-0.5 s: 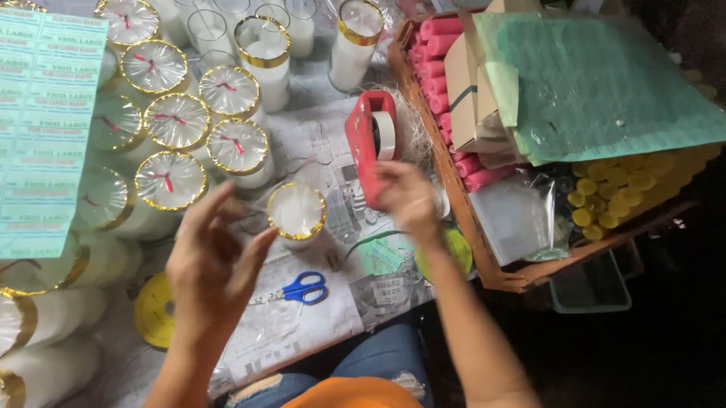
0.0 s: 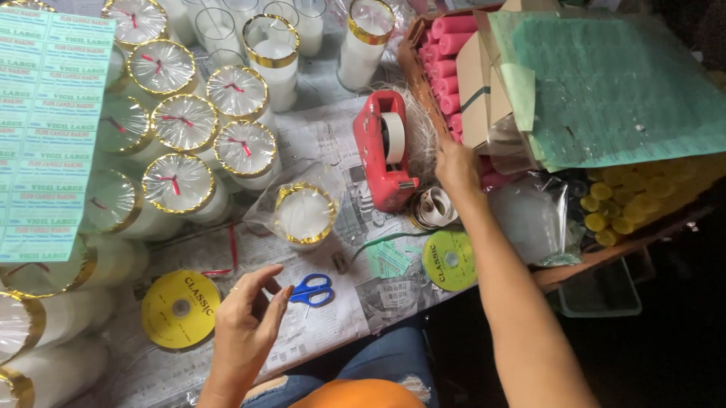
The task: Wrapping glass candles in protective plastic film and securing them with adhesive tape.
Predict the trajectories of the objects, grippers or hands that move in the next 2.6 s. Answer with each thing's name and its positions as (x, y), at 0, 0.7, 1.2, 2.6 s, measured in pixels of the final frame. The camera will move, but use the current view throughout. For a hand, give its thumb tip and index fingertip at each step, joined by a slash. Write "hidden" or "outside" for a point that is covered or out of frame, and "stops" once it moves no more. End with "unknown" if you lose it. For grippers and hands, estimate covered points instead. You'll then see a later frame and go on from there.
small rubber band: hidden (412, 265) (380, 252) hidden
left hand: (289, 291)/(282, 269) (412, 270)/(415, 245) (377, 251)/(382, 248) (329, 205)/(329, 181)
right hand: (441, 151)/(442, 157) (412, 270)/(408, 281) (422, 290)/(386, 315) (308, 206)/(297, 197)

